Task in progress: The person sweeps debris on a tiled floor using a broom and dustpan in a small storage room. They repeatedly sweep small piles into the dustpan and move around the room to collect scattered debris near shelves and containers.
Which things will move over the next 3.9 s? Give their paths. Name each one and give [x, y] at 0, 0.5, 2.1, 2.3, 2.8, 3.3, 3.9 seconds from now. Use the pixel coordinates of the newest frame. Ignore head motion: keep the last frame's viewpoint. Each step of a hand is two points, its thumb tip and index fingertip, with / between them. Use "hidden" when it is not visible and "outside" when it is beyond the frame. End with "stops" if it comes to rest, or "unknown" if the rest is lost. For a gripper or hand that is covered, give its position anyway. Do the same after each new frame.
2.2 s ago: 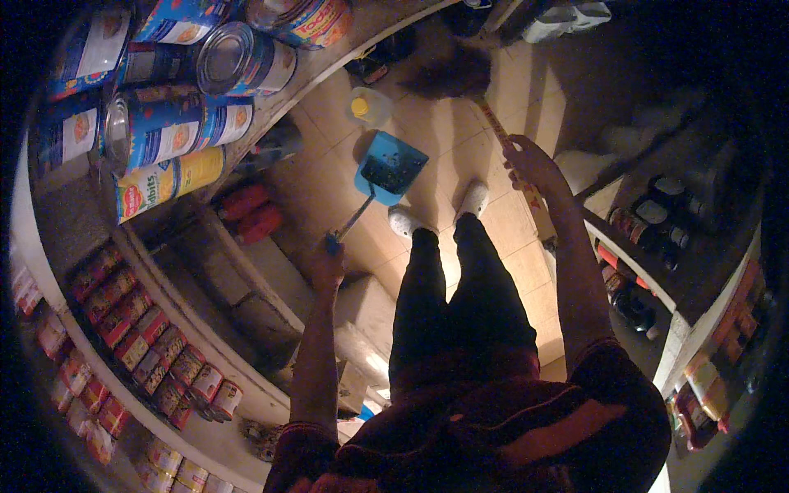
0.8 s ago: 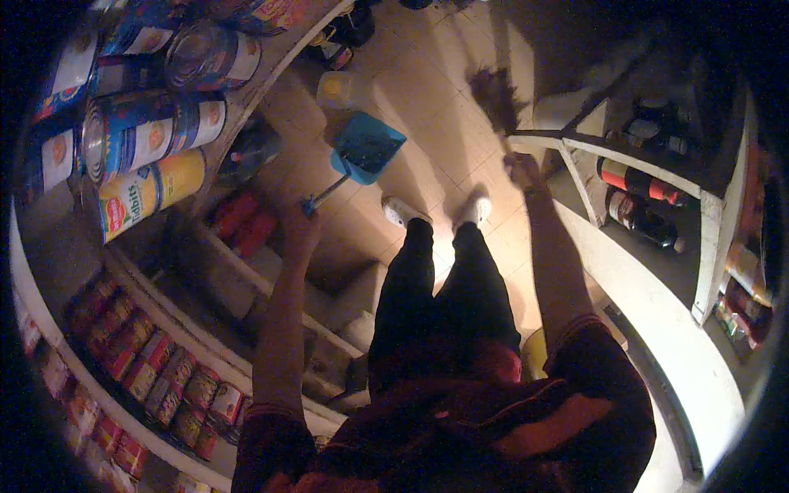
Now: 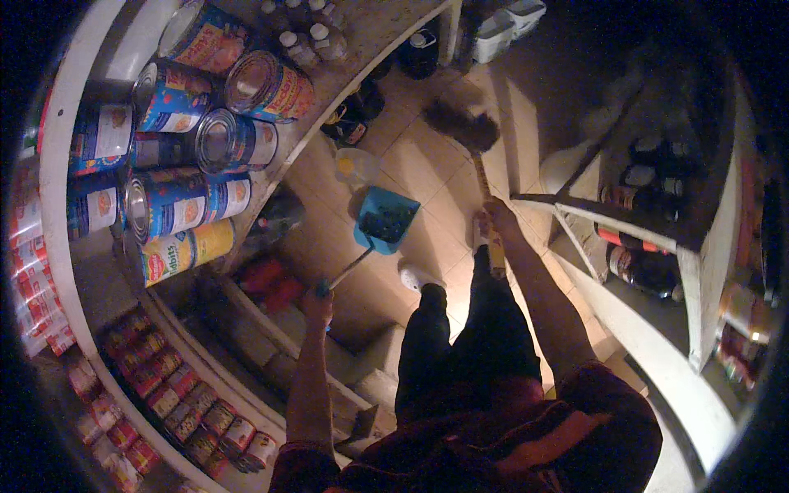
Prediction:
broom with yellow handle: [476, 158] [438, 120] [424, 257] [455, 245] [456, 292] [394, 338] [315, 185]
blue long-handled dustpan: [385, 221] [389, 217] [356, 298] [371, 311] [423, 325] [407, 318] [338, 311]
left hand: [330, 292]/[321, 286] [358, 304]/[344, 303] [375, 381]/[366, 380] [408, 391]/[398, 391] [459, 395]/[448, 395] [439, 390]/[428, 387] [357, 381]/[360, 381]
right hand: [485, 201]/[482, 197] [439, 144]/[440, 147] [443, 250]/[451, 256] [476, 232]/[482, 235] [481, 285]/[485, 285] [437, 327]/[439, 323] [325, 197]/[327, 195]

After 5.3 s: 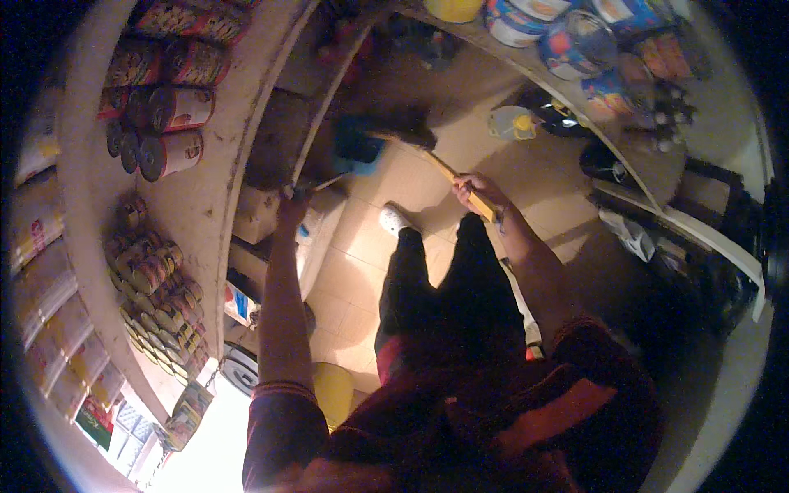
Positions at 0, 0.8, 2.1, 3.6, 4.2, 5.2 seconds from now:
broom with yellow handle: [427, 153] [608, 221] [584, 179] [388, 80] [464, 133] [345, 175]
blue long-handled dustpan: [356, 148] [356, 146] [356, 146] [351, 138] [368, 146] [360, 242]
left hand: [307, 193]/[286, 187] [359, 231]/[363, 228] [353, 216]/[356, 214] [303, 213]/[298, 207] [315, 229]/[313, 228] [329, 335]/[325, 329]
right hand: [460, 181]/[460, 183] [621, 238]/[617, 235] [609, 202]/[601, 194] [370, 112]/[372, 114] [486, 172]/[485, 173] [341, 191]/[343, 190]

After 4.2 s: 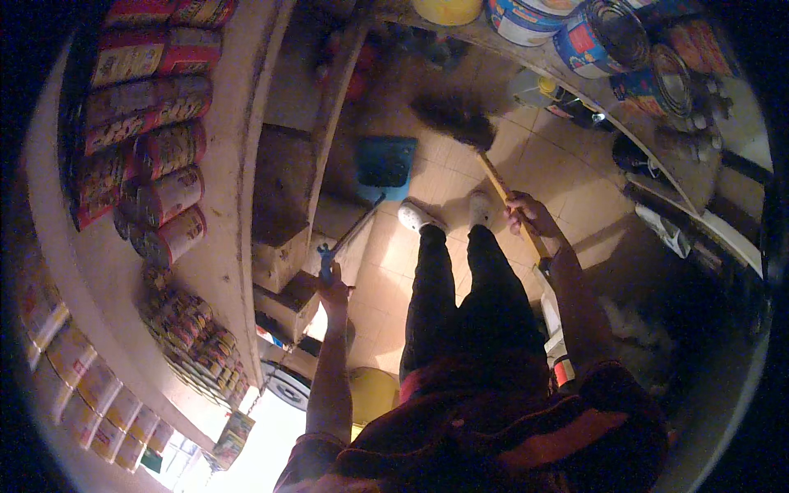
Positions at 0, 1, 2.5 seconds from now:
broom with yellow handle: [482, 157] [363, 205] [425, 233]
blue long-handled dustpan: [385, 169] [387, 266] [390, 270]
left hand: [337, 268]/[335, 266] [362, 359]/[358, 352] [364, 345]/[362, 346]
right hand: [509, 200]/[508, 199] [360, 222]/[363, 220] [446, 260]/[449, 259]

